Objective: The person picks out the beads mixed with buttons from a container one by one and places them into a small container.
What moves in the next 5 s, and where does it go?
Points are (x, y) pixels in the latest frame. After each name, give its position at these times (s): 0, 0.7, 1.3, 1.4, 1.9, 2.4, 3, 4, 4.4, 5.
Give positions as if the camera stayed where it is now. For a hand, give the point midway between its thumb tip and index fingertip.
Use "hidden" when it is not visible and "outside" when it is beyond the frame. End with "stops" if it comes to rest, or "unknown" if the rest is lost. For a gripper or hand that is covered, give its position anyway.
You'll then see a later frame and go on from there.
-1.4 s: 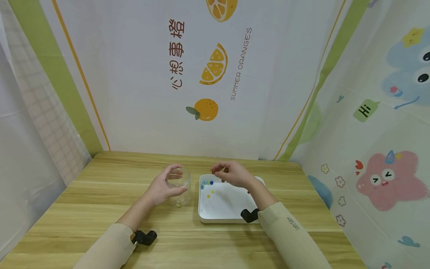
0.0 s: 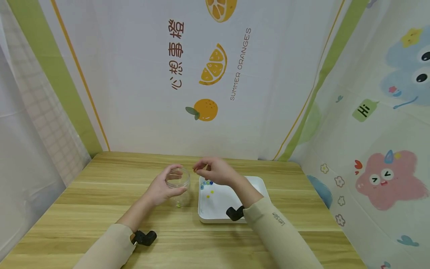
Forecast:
pale translucent bead: (195, 170) (189, 173) (187, 176) (187, 176) (182, 203) stops
right hand: (192, 172) (186, 176) (183, 177) (183, 177) (184, 177) (194, 174) (206, 176) (207, 182) (207, 183) (211, 185)

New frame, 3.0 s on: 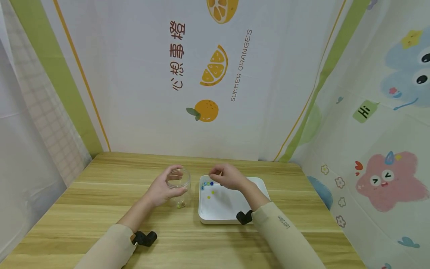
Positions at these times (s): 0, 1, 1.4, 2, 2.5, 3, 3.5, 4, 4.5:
dark blue bead: (212, 183) (212, 183) (211, 183) (213, 185) (218, 187) (223, 186) (226, 182) (224, 177) (221, 177)
right hand: (207, 177) (208, 183) (208, 184) (211, 186) (216, 190) (221, 189) (222, 184) (221, 180) (217, 179)

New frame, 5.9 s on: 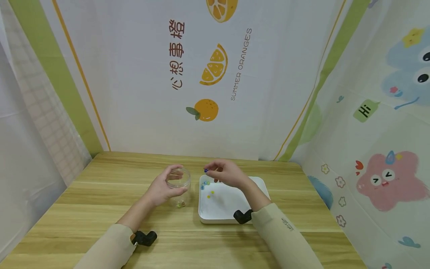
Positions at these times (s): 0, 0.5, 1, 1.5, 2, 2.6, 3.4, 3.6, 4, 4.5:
dark blue bead: (206, 170) (200, 169) (195, 171) (193, 173) (190, 174) (188, 175) (186, 201) stops
right hand: (202, 173) (196, 172) (192, 174) (189, 176) (186, 177) (184, 178) (196, 176) (201, 177) (207, 176) (209, 174)

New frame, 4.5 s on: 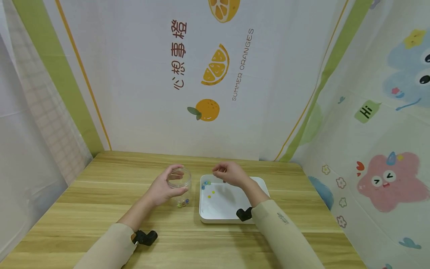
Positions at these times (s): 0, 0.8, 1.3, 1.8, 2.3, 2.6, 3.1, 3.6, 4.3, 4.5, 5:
pale aqua bead: (207, 182) (207, 182) (207, 182) (206, 184) (204, 190) (205, 193) (208, 193) (212, 191) (214, 187) (215, 184) (212, 176)
translucent blue bead: (204, 187) (204, 187) (204, 187) (204, 187) (202, 194) (203, 196) (203, 202) stops
right hand: (210, 174) (201, 184) (200, 188) (200, 188) (201, 194) (204, 196) (206, 194) (213, 194) (212, 189) (212, 185) (208, 177)

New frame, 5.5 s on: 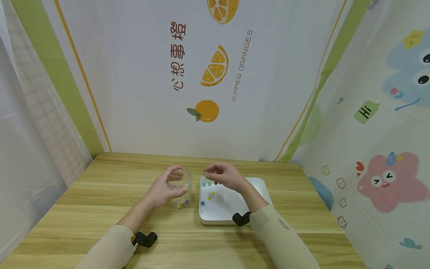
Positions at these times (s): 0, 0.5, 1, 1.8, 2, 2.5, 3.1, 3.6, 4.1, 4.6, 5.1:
pale aqua bead: (205, 173) (200, 170) (193, 172) (189, 176) (188, 177) (183, 205) stops
right hand: (201, 175) (196, 172) (189, 174) (185, 178) (184, 178) (186, 178) (200, 179) (203, 183) (206, 182) (207, 185) (208, 187)

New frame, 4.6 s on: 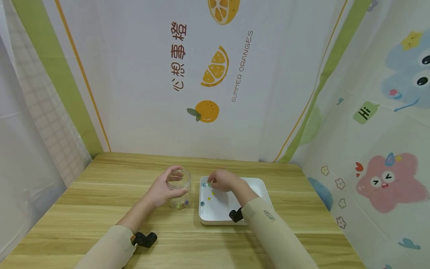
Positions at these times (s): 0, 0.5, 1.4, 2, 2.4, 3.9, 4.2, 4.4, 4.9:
light green bead: (210, 185) (211, 185) (217, 188) (222, 186) (224, 184) (214, 178) (210, 176) (207, 175) (204, 174)
right hand: (207, 185) (208, 187) (216, 192) (220, 189) (220, 187) (210, 180) (206, 178) (203, 175) (200, 175)

